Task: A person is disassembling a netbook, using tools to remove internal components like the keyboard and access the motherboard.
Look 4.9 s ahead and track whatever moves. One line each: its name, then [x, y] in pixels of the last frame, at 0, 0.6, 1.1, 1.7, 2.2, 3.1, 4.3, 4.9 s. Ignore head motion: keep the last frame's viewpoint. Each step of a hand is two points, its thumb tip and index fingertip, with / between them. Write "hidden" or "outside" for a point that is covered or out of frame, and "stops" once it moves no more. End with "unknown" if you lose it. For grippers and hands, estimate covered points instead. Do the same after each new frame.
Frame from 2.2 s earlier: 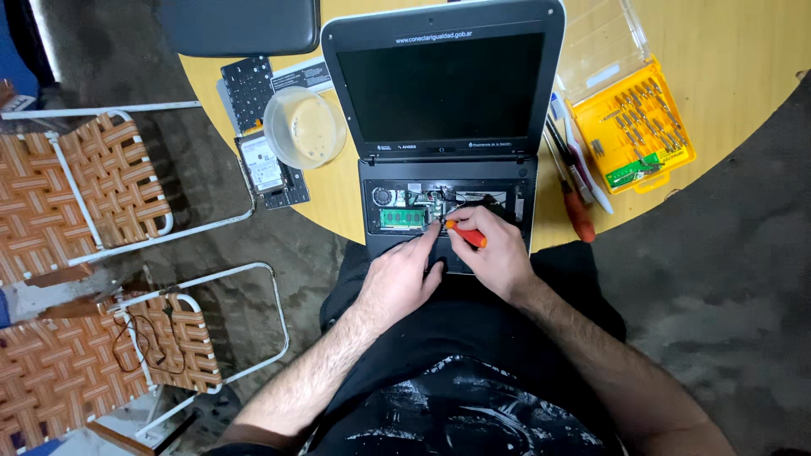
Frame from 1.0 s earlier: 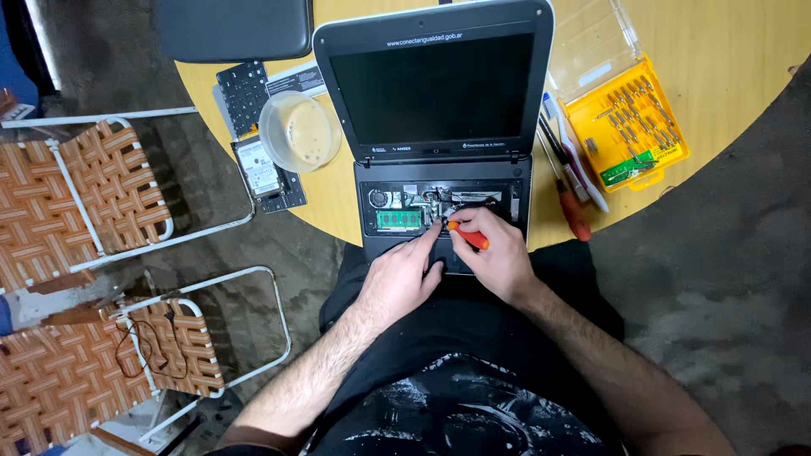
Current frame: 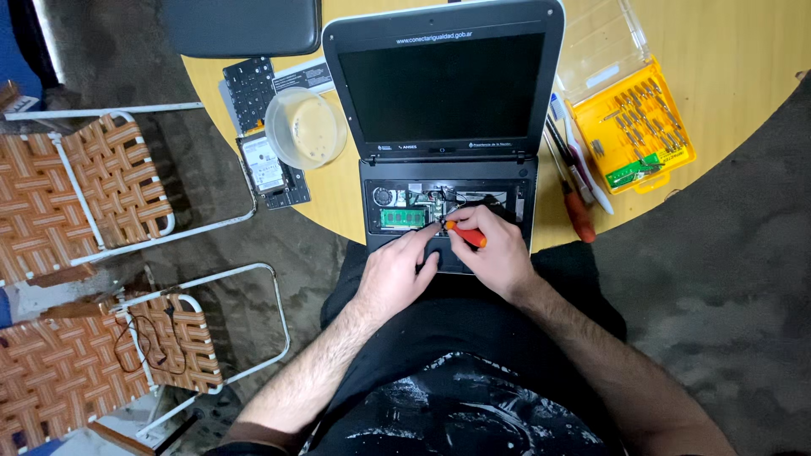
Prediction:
small orange-handled screwdriver: [466, 234] [473, 236] [471, 234] [490, 216] [487, 218] [475, 225] stops
left hand: [434, 256]/[441, 227] [437, 259]/[445, 225] [439, 258]/[447, 224] [434, 228]/[433, 207] [434, 225]/[438, 219] [436, 238]/[439, 222] [436, 225]/[438, 210] [433, 219]/[439, 210]
right hand: [452, 235]/[458, 228] [458, 237]/[463, 229] [459, 235]/[463, 230] [469, 223]/[485, 208] [471, 222]/[483, 209] [460, 226]/[468, 217] stops

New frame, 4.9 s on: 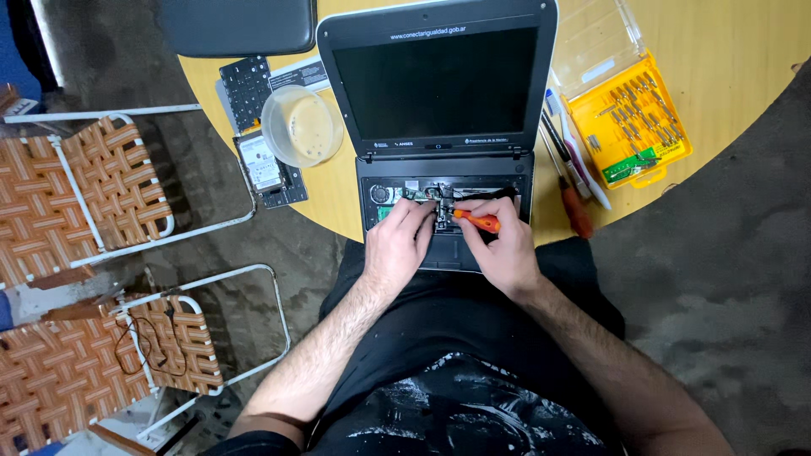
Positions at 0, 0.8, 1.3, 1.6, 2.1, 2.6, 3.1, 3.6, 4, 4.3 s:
left hand: [431, 216]/[436, 207] [429, 214]/[434, 211] [429, 216]/[434, 212] [429, 227]/[432, 220] [436, 225]/[433, 223] [435, 224]/[435, 221] [435, 224]/[437, 214] [434, 229]/[437, 218] stops

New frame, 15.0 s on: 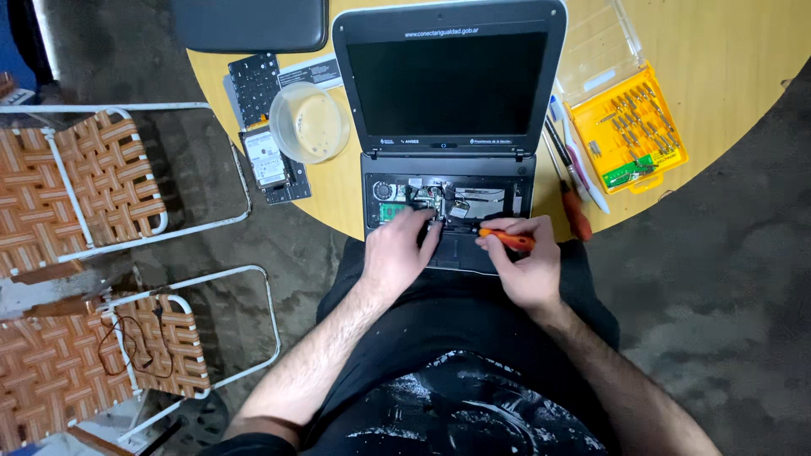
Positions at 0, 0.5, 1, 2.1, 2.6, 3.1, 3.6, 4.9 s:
small orange-handled screwdriver: [506, 238] [504, 235] [484, 227] [460, 209] hidden hidden hidden [550, 233]
left hand: [439, 228]/[435, 215] [435, 217]/[429, 219] [429, 230]/[431, 221] [419, 235]/[417, 215] [420, 234]/[418, 205] [411, 270]/[406, 231] [408, 270]/[394, 226] [371, 238]/[364, 216]
right hand: [490, 233]/[506, 229] [490, 232]/[506, 224] [470, 228]/[482, 216] [454, 210]/[452, 202] [463, 217]/[447, 212] [463, 212]/[453, 212] [465, 213]/[454, 208] [519, 240]/[534, 220]

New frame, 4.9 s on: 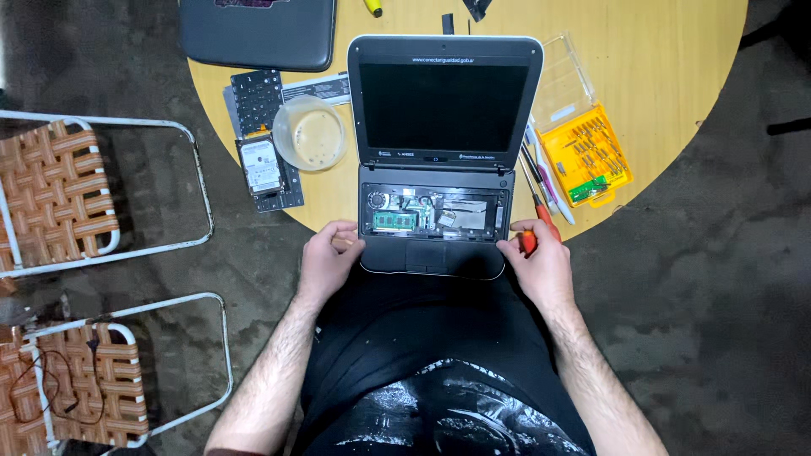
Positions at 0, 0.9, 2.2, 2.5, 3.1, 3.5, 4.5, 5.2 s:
small orange-handled screwdriver: [528, 241] [528, 248] [527, 188] [524, 190] [520, 188] [520, 185] [530, 173] [531, 177]
left hand: [360, 247]/[355, 226] [360, 235]/[358, 222] [359, 181]/[356, 175] [360, 184]/[355, 177] [357, 185]/[354, 174] [359, 183]/[355, 176] [359, 182]/[358, 179] [359, 188]/[355, 178]
right hand: [502, 248]/[514, 230] [508, 256]/[513, 244] [510, 196]/[517, 176] [508, 195]/[517, 172] [508, 193]/[516, 172] [508, 194]/[517, 175] [508, 183]/[515, 182] [510, 187]/[514, 183]

